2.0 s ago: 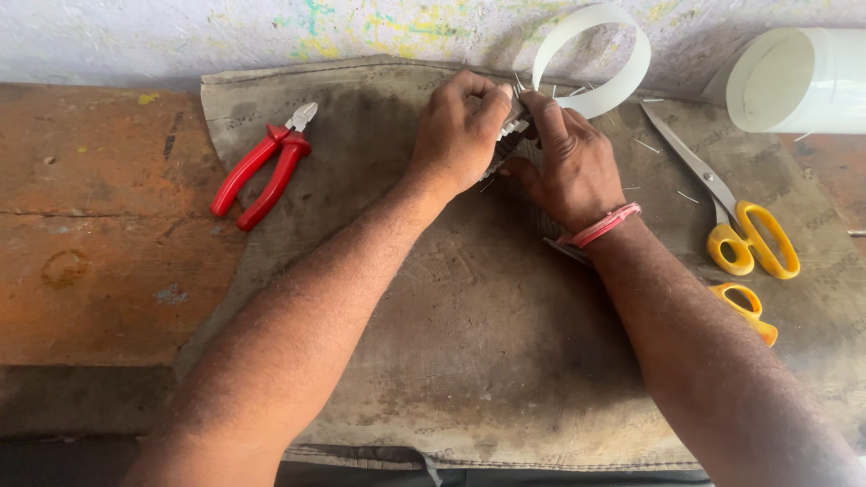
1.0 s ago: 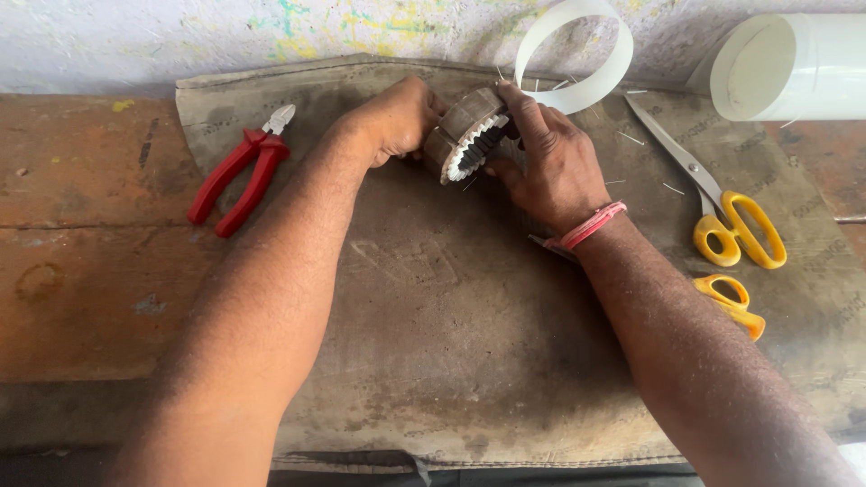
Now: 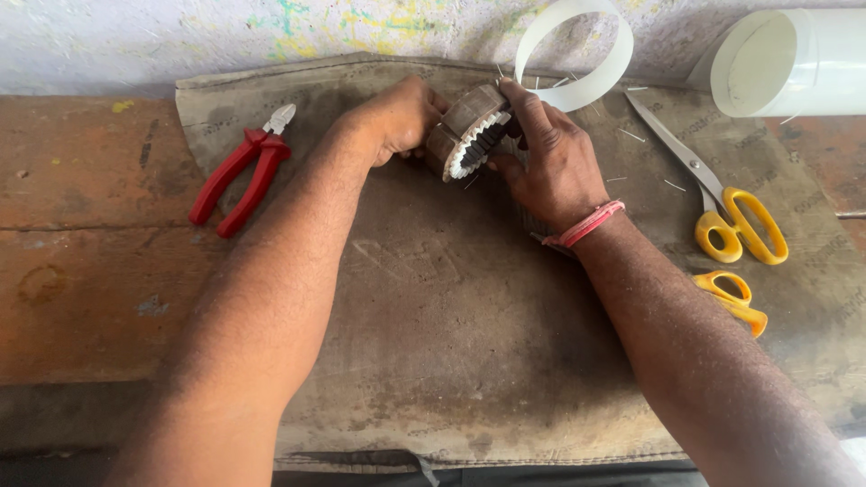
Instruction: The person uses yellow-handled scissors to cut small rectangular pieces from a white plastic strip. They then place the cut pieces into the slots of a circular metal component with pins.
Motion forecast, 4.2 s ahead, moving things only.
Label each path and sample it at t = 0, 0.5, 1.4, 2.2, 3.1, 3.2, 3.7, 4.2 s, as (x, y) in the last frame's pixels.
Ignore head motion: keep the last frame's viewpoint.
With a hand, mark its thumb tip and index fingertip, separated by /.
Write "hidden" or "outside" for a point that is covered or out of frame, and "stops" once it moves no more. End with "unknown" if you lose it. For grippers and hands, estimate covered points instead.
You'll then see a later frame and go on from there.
smaller yellow-handled scissors: (656, 276) (656, 276) (631, 269) (577, 221) (554, 223) (554, 224) (586, 236) (594, 241)
left hand: (454, 132)/(458, 128) (450, 131)/(458, 126) (493, 129)/(476, 74) (454, 52)/(460, 84) (487, 77)/(474, 77) (491, 77)/(473, 74) (493, 90)/(488, 61) (524, 118)/(516, 94)
right hand: (492, 163)/(504, 82) (490, 160)/(505, 79) (599, 276)/(608, 244) (526, 201)/(508, 172) (502, 208)/(489, 172) (502, 210)/(494, 172) (532, 220)/(521, 181) (541, 213)/(539, 196)

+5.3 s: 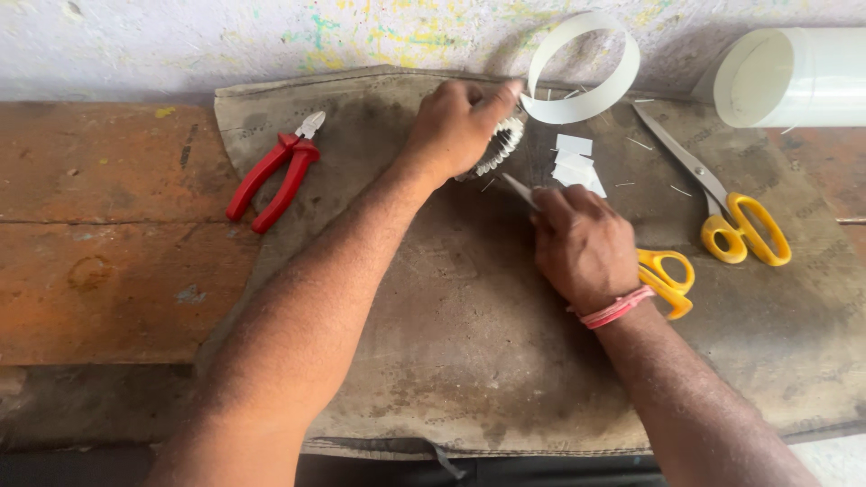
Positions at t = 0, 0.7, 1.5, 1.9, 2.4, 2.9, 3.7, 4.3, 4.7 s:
circular slotted metal stator: (494, 139) (489, 135) (499, 136) (501, 143) (520, 149) (496, 140) (494, 132) stops
smaller yellow-handled scissors: (595, 241) (572, 222) (585, 224) (708, 209) (693, 194) (698, 193) (695, 192) (703, 195) (703, 195)
left hand: (517, 87)/(499, 134) (489, 67)/(470, 131) (512, 83)/(480, 134) (532, 119)/(509, 101) (533, 113)/(551, 96) (503, 112)/(528, 90) (505, 117)/(491, 70) (509, 83)/(505, 74) (501, 78)/(496, 78)
right hand: (538, 216)/(536, 200) (511, 196)/(508, 183) (521, 205)/(510, 184) (646, 168)/(655, 163) (625, 171)/(634, 163) (618, 173)/(628, 167) (608, 178)/(619, 168) (577, 162)/(589, 137) (572, 170)/(578, 142)

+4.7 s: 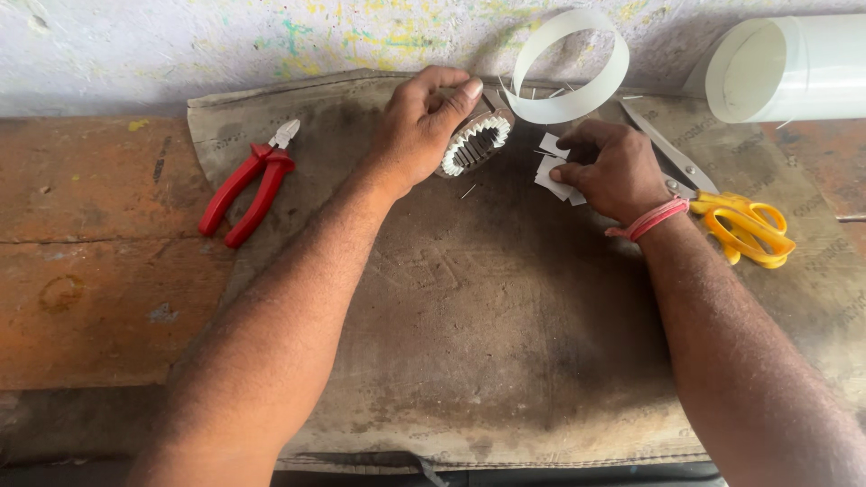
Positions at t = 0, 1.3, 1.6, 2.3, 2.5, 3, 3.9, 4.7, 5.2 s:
smaller yellow-handled scissors: (687, 193) (687, 193) (687, 193) (687, 193) (687, 193) (687, 193) (687, 193) (691, 199) (705, 204)
left hand: (476, 83)/(474, 82) (535, 220)/(542, 189) (535, 225)/(540, 195) (529, 223)/(526, 211) (530, 226)/(527, 210) (521, 225)/(524, 222) (523, 230)/(523, 232) (533, 241)/(529, 230) (543, 214)/(523, 209)
right hand: (556, 174)/(561, 145) (554, 228)/(549, 215) (550, 234)/(547, 209) (551, 236)/(543, 215) (552, 236)/(549, 222) (556, 235)/(551, 226) (554, 242)/(554, 233) (649, 182)/(653, 162) (646, 182)/(649, 169)

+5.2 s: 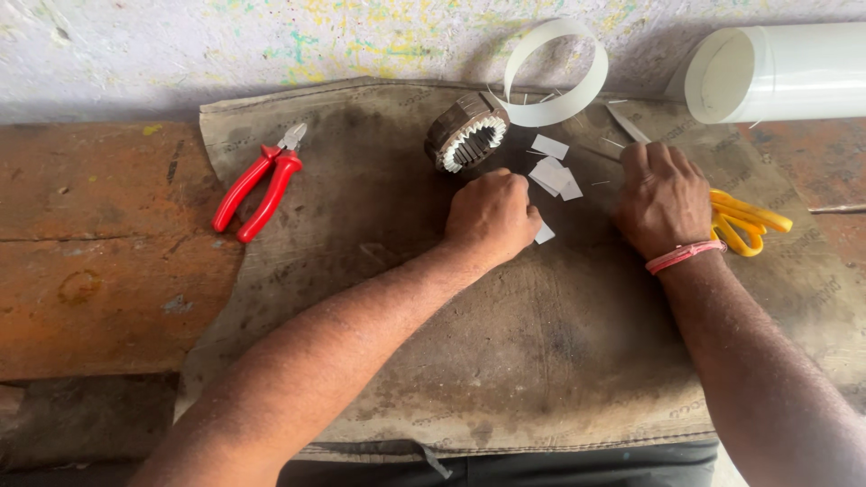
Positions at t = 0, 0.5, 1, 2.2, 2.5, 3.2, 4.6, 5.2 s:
smaller yellow-handled scissors: (683, 196) (635, 235) (638, 231) (626, 227) (626, 226) (620, 228) (619, 247) (633, 248)
small white plastic rectangle: (541, 231) (542, 215) (538, 214) (535, 213) (536, 211) (530, 204) (532, 207) (544, 214)
left hand: (533, 210)/(515, 205) (526, 205)/(508, 195) (520, 245)/(508, 234) (518, 245)/(505, 234) (518, 244)/(506, 236) (525, 252)/(512, 230) (506, 216)/(521, 184) (527, 211)/(537, 195)
right hand: (629, 178)/(631, 165) (567, 219)/(570, 218) (559, 216)/(568, 209) (542, 209)/(558, 206) (545, 202)/(561, 198) (550, 227)/(539, 203) (559, 248)/(535, 225) (560, 242)/(559, 225)

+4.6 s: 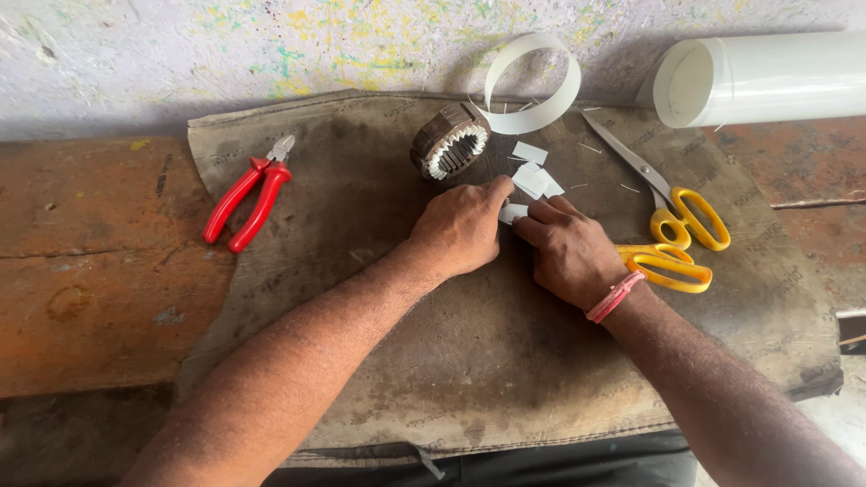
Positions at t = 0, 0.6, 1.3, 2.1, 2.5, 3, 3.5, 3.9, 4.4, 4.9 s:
smaller yellow-handled scissors: (595, 248) (608, 246) (613, 243) (610, 235) (606, 235) stops
small white plastic rectangle: (513, 212) (524, 219) (421, 100) (444, 138) (453, 155) (457, 162) stops
left hand: (488, 222)/(501, 191) (508, 217)/(516, 202) (423, 105)/(415, 95) (436, 113)/(441, 108) (434, 128)/(442, 123) (445, 142)/(447, 139) (445, 144)/(444, 144) (447, 141)/(445, 140) (446, 140)/(449, 140) (453, 148)/(452, 141)
right hand: (540, 251)/(516, 229) (540, 245)/(538, 229) (541, 238)/(546, 234) (539, 234)/(542, 229) stops

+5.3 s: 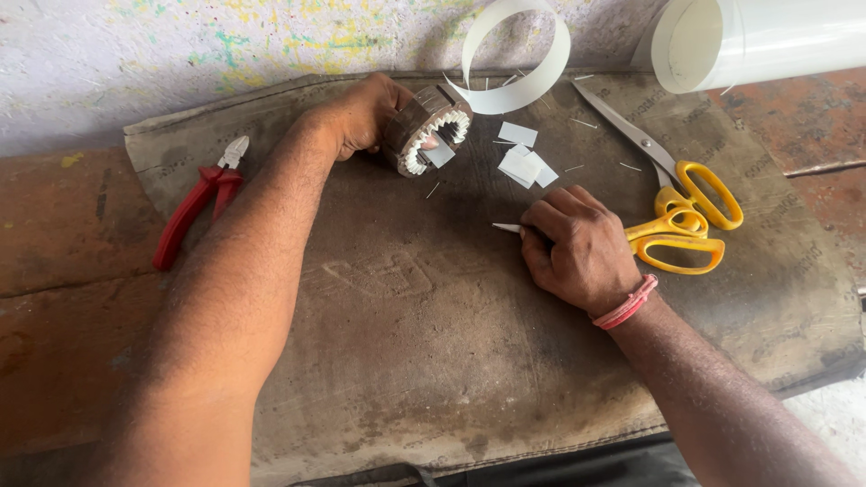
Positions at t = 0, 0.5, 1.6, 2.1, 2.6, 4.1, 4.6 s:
large yellow-handled scissors: (658, 153) (658, 153) (560, 154) (511, 165) (514, 161) (516, 161) (643, 137)
smaller yellow-handled scissors: (604, 235) (639, 267) stops
small white plastic rectangle: (438, 153) (437, 150) (444, 44) (450, 4) (458, 1) (458, 2) (472, 17)
left hand: (435, 142)/(427, 132) (425, 133)/(426, 128) (457, 46)/(448, 25) (469, 3)/outside (473, 1)/outside (478, 1)/(480, 2) (487, 24)/(455, 47)
right hand: (526, 231)/(531, 224) (613, 180)/(624, 186) (596, 220)/(574, 151) (538, 259)/(509, 187) (526, 263)/(511, 188) (524, 259)/(514, 189) (613, 181)/(635, 146)

